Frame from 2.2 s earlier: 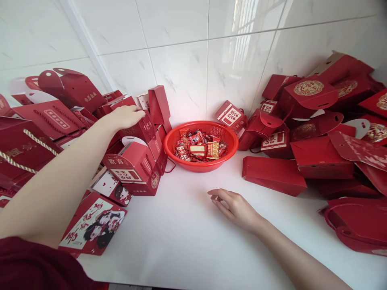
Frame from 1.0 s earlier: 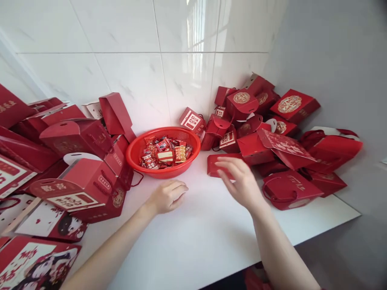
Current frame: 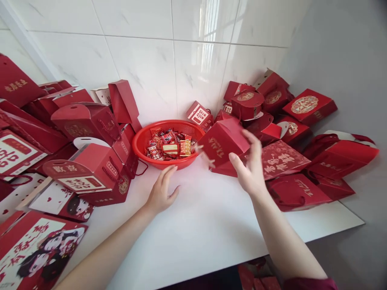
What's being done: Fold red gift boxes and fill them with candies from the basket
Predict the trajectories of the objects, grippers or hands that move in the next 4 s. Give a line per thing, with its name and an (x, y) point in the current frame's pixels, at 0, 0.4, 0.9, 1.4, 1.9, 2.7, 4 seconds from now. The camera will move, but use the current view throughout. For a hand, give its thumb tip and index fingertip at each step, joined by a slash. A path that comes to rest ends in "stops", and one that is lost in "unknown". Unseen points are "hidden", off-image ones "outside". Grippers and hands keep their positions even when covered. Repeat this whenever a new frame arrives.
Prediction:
red gift box with gold rope handle: (224, 143) (187, 192) (175, 190) (174, 197) (176, 196) (181, 198) (173, 192)
left hand: (179, 189)/(178, 170) (174, 208)/(171, 180) (167, 191)/(164, 175) (158, 185)/(165, 176) (178, 219)/(173, 177) (183, 219)/(170, 178) (156, 210)/(164, 176)
right hand: (228, 154)/(239, 135) (198, 177)/(189, 193) (192, 190)/(192, 173) (192, 208)/(181, 207) (186, 209)/(180, 212) (186, 213)/(183, 194) (170, 208)/(164, 203)

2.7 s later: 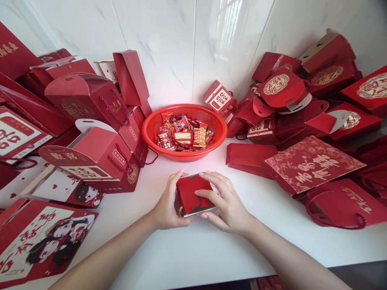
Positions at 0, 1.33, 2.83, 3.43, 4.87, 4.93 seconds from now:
red gift box with gold rope handle: (195, 195) (185, 188) (196, 182) (190, 175) (194, 177) (194, 177)
yellow and red striped candy: (183, 137) (183, 137) (183, 137) (180, 137) (203, 124) (202, 117)
left hand: (196, 219)/(182, 171) (166, 210)/(176, 168) (198, 198)/(184, 160) (192, 191)/(184, 160) (193, 197)/(184, 162) (193, 198)/(184, 162)
right hand: (201, 215)/(199, 192) (183, 206)/(174, 199) (207, 172)/(217, 185) (182, 134)/(177, 133) (209, 121)/(215, 134) (209, 120)/(211, 120)

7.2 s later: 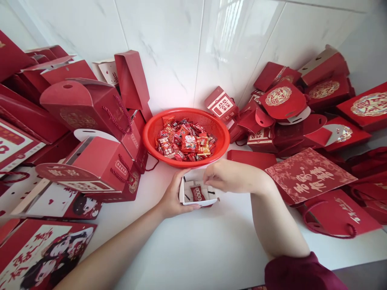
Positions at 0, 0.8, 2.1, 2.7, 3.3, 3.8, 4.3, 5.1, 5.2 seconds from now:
dark red candy with white characters: hidden hidden (195, 159) (194, 167) (189, 192) (188, 193) (191, 196) stops
right hand: (210, 181)/(213, 191) (188, 164)/(182, 160) (194, 153)/(190, 156) (193, 161)/(196, 166) (203, 183)/(196, 189) (198, 198)/(195, 201) (195, 146)/(199, 156) (183, 167)/(180, 165) (184, 165)/(180, 163)

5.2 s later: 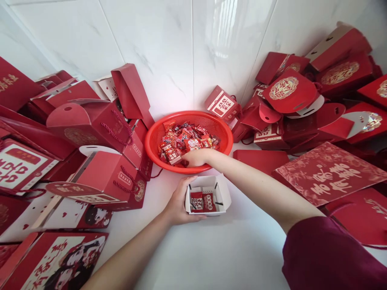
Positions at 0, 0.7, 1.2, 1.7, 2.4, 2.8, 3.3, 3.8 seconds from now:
red gift box with gold rope handle: (206, 197) (204, 193) (204, 195) (202, 195) (207, 197) (206, 200) (204, 216) (203, 223)
red candy with round white emblem: (185, 162) (201, 165) (197, 174) (199, 187) (203, 188) (203, 188) hidden hidden
left hand: (204, 220)/(196, 177) (204, 215)/(192, 176) (204, 214)/(192, 176) (204, 214)/(193, 176) (203, 222)/(194, 177) (175, 186)/(182, 174) unknown
right hand: (188, 170)/(184, 168) (207, 168)/(193, 154) (204, 176)/(202, 172) (208, 180)/(205, 186) (222, 162)/(211, 165) (240, 171)/(231, 167) (225, 248)/(206, 192) (213, 217)/(204, 193)

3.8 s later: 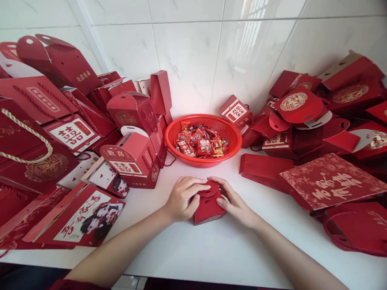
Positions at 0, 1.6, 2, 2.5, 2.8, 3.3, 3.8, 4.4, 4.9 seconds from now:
red gift box with gold rope handle: (207, 201) (166, 192) (108, 127) (112, 130) (114, 132) (117, 134) (124, 125) (109, 130) (109, 130)
left hand: (201, 195)/(210, 188) (165, 194)/(170, 165) (129, 124)/(101, 101) unknown
right hand: (216, 198)/(211, 179) (216, 202)/(209, 200) (217, 202)/(210, 200) (217, 203)/(209, 201) (216, 203)/(210, 201) (216, 203)/(210, 202) (216, 203)/(210, 203) (219, 182)/(225, 191) (215, 185)/(218, 194)

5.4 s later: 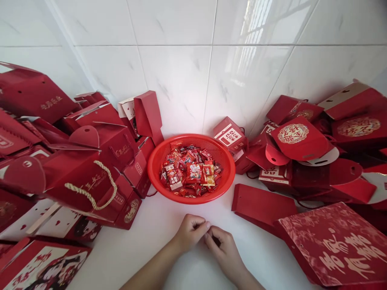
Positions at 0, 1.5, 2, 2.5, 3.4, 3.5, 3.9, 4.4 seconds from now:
plain red box with slot handle: (261, 207) (261, 207) (261, 207) (261, 207) (256, 207) (252, 210) (216, 251) (209, 249)
left hand: (211, 224)/(201, 239) (215, 217)/(208, 232) (217, 230)/(206, 240) (189, 198)/(188, 197) (191, 198)/(185, 196) (192, 198)/(185, 196) (193, 202)/(193, 193) (184, 220)/(195, 213)

